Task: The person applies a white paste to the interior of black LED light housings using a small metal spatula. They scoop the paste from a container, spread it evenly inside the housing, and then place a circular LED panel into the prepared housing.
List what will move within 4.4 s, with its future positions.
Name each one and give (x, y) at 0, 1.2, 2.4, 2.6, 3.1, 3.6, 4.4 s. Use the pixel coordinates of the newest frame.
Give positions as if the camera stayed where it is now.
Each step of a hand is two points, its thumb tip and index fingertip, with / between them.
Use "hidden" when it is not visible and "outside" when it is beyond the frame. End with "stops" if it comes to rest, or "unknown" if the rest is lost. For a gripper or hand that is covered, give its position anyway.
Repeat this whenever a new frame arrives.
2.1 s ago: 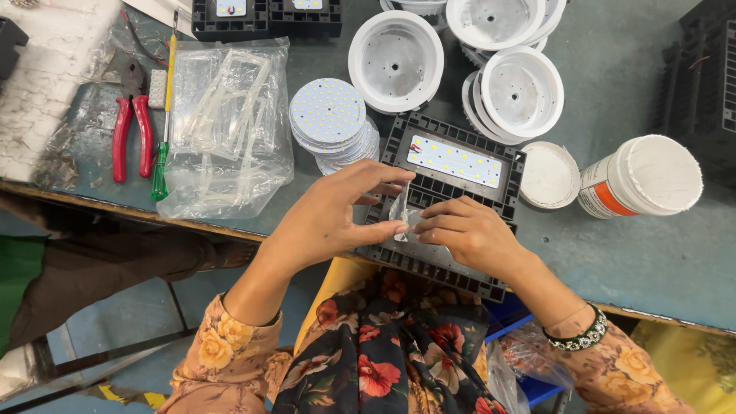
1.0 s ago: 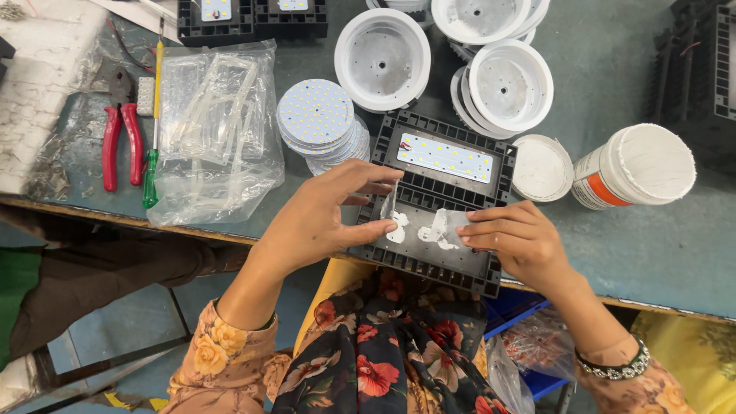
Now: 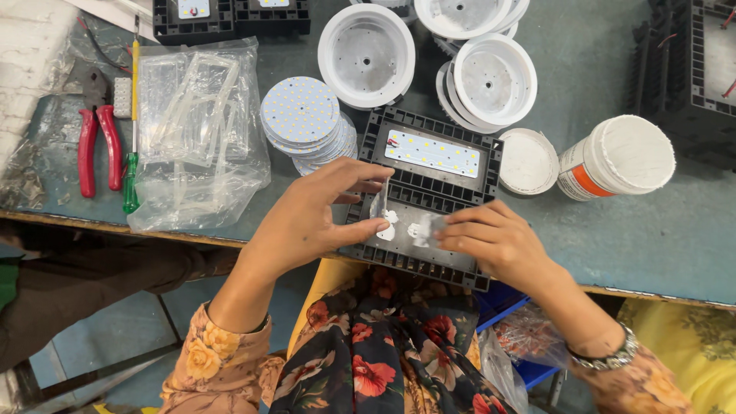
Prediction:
small flat metal spatula: (436, 228) (414, 229) (466, 241) (470, 241) (411, 231) (446, 236) (401, 228)
right hand: (468, 248)/(444, 243) (441, 243)/(423, 240) (493, 258)/(477, 252) (501, 251)/(476, 249) (431, 246)/(422, 244) (474, 248)/(455, 251) (427, 246)/(404, 241)

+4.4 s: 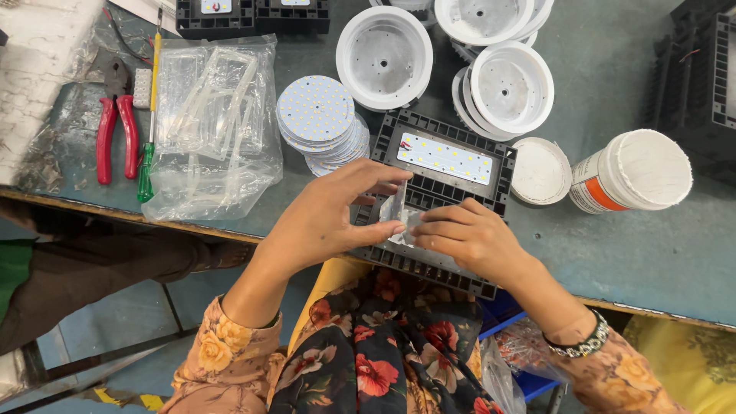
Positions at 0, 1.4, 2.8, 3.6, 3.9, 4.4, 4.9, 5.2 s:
small flat metal spatula: (415, 227) (476, 248) (589, 250) (575, 255) (594, 238) (565, 235) (556, 233) (567, 236)
rectangular white LED panel: (394, 207) (420, 212) (414, 225) (416, 222) (430, 228) stops
left hand: (398, 228)/(407, 176) (443, 238)/(448, 187) (459, 256)/(463, 233) (460, 247)/(466, 214) (401, 238)/(409, 206) (423, 282)/(425, 234) (414, 281)/(423, 236) (414, 268)/(420, 228)
right hand: (440, 245)/(418, 239) (509, 265)/(488, 258) (632, 266)/(624, 267) (611, 269)/(612, 274) (605, 256)/(619, 253) (577, 251)/(591, 246) (568, 247)/(580, 242) (579, 252)/(593, 249)

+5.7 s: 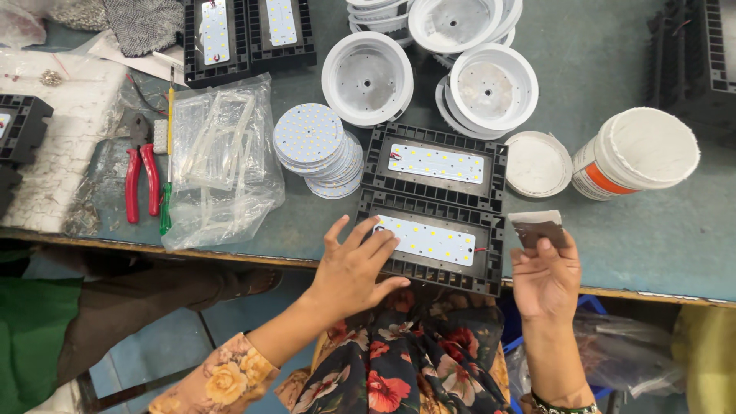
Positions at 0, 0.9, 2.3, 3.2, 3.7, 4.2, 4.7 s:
small flat metal spatula: (537, 230) (612, 263) (626, 144) (694, 142) (711, 142) (689, 169) (639, 168)
rectangular white LED panel: (436, 163) (436, 163) (395, 118) (400, 121) stops
left hand: (404, 281)/(394, 240) (416, 191)/(411, 183) (394, 133)/(403, 83) (401, 133)/(417, 80) (407, 123)/(416, 78) (412, 121)/(419, 73) (412, 128)/(410, 69)
right hand: (542, 242)/(556, 229) (616, 275)/(623, 264) (629, 145)/(621, 141) (702, 143)/(700, 132) (732, 152)/(734, 142) (710, 165)/(706, 159) (653, 166)/(658, 146)

